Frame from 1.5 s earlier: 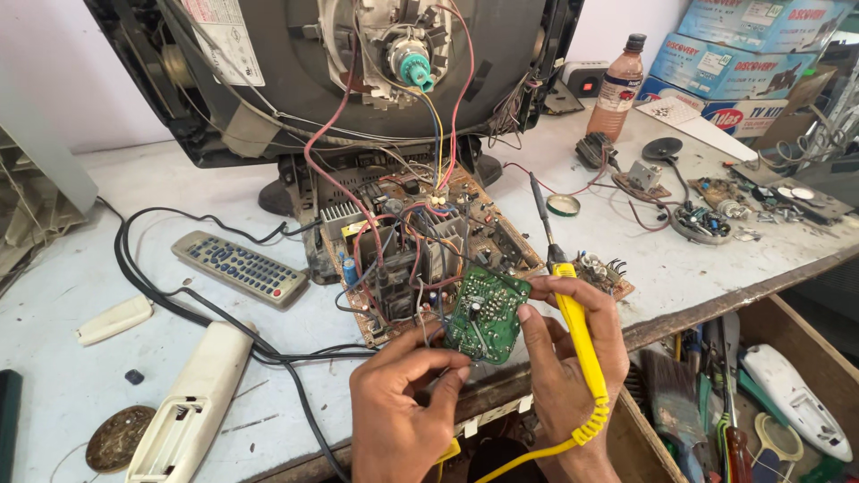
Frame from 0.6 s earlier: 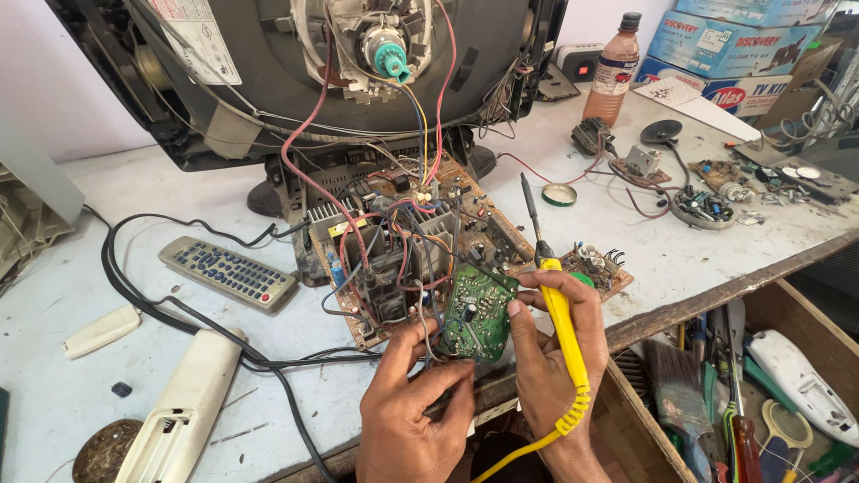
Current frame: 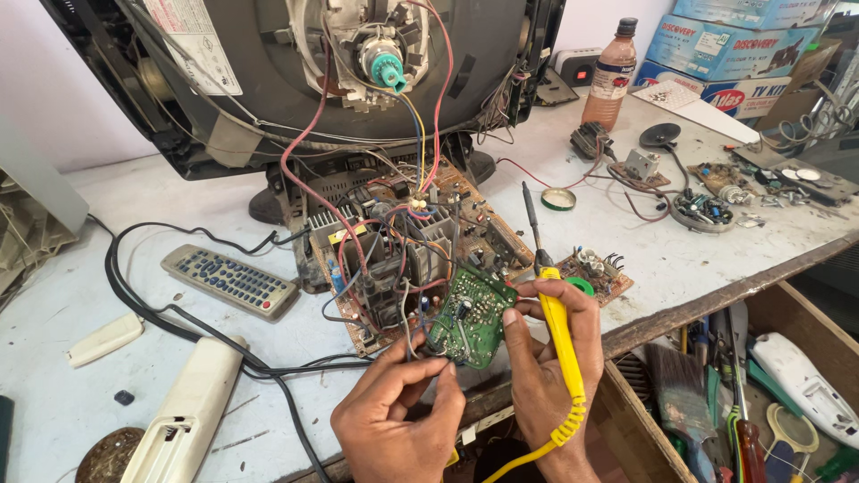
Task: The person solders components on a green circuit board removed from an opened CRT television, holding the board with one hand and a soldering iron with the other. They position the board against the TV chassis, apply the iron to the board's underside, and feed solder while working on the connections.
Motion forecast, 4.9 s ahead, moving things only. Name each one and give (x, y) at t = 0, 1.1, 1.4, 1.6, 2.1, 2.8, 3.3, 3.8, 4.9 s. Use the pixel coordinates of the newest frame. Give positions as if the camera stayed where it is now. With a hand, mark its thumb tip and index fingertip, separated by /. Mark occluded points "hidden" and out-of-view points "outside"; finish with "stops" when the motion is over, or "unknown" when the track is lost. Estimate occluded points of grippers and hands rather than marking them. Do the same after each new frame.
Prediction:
green circuit board: (471, 318) (476, 318) (475, 317) (476, 316) (475, 315) (478, 315) (484, 312) (488, 310) (488, 307)
yellow soldering iron: (554, 307) (559, 308) (559, 308) (561, 307) (561, 307) (563, 306) (653, 358) (709, 424) (648, 378)
right hand: (508, 315)/(540, 286) (511, 317)/(547, 291) (511, 317)/(548, 288) (512, 316)/(548, 289) (512, 318)/(550, 291) (514, 317)/(555, 288) (652, 376)/(672, 337) (752, 405)/(698, 381) (635, 339)/(623, 344)

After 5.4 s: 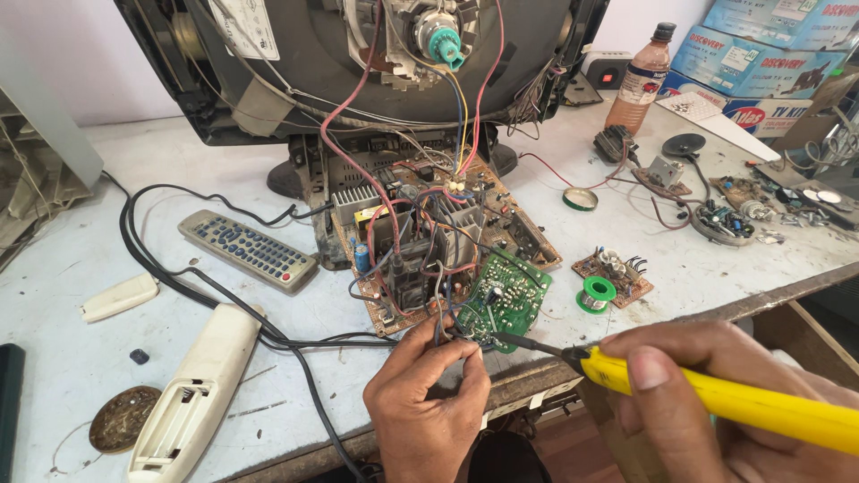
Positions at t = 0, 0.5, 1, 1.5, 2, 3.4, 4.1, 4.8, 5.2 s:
yellow soldering iron: (664, 384) (650, 381) (731, 389) (659, 347) (584, 296) (580, 295) stops
left hand: (474, 354)/(467, 335) (474, 355)/(467, 337) (472, 356)/(465, 337) (468, 358)/(459, 336) (465, 359)/(458, 339) (466, 360)/(460, 341) (453, 347)/(439, 319) (444, 320)/(447, 288) (447, 314)/(447, 299)
right hand: (642, 347)/(627, 350) (634, 356)/(626, 363) (806, 368)/(747, 338) (683, 347)/(670, 324) (536, 305)/(575, 275) (527, 305)/(569, 272) (528, 301)/(571, 269) (522, 304)/(568, 273) (521, 305)/(568, 272)

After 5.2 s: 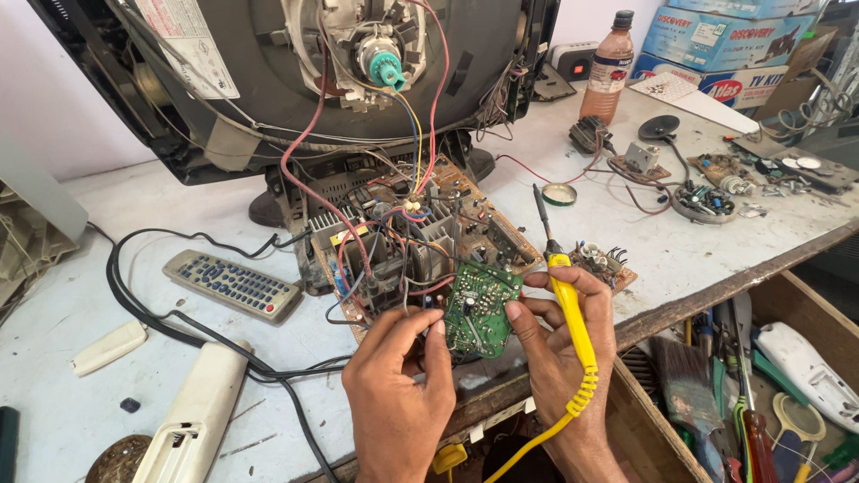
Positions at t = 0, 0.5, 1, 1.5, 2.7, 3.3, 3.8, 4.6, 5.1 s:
left hand: (438, 328)/(438, 312) (437, 329)/(445, 315) (441, 332)/(447, 320) (442, 335)/(448, 322) (442, 336)/(447, 317) (473, 367)/(452, 322) (472, 362)/(449, 319) (468, 361)/(445, 315) (465, 355)/(440, 315)

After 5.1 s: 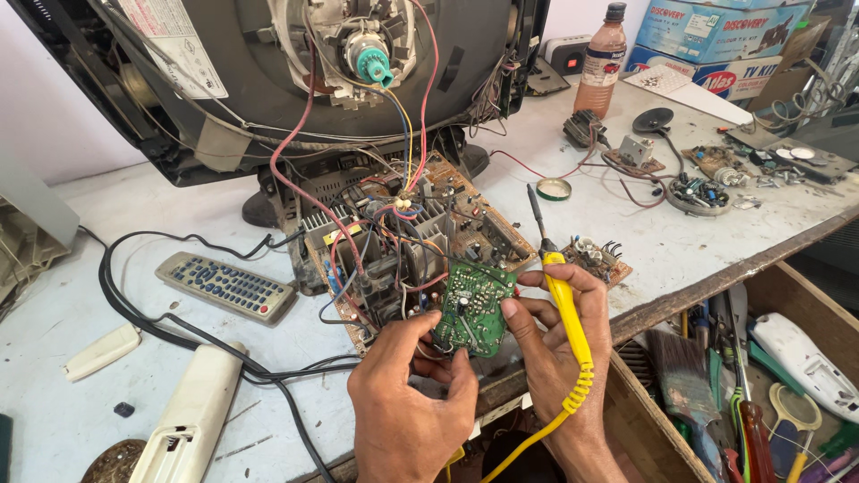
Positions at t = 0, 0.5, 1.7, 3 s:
left hand: (463, 355)/(438, 315) (456, 363)/(441, 312) (436, 332)/(442, 319) (446, 345)/(442, 314)

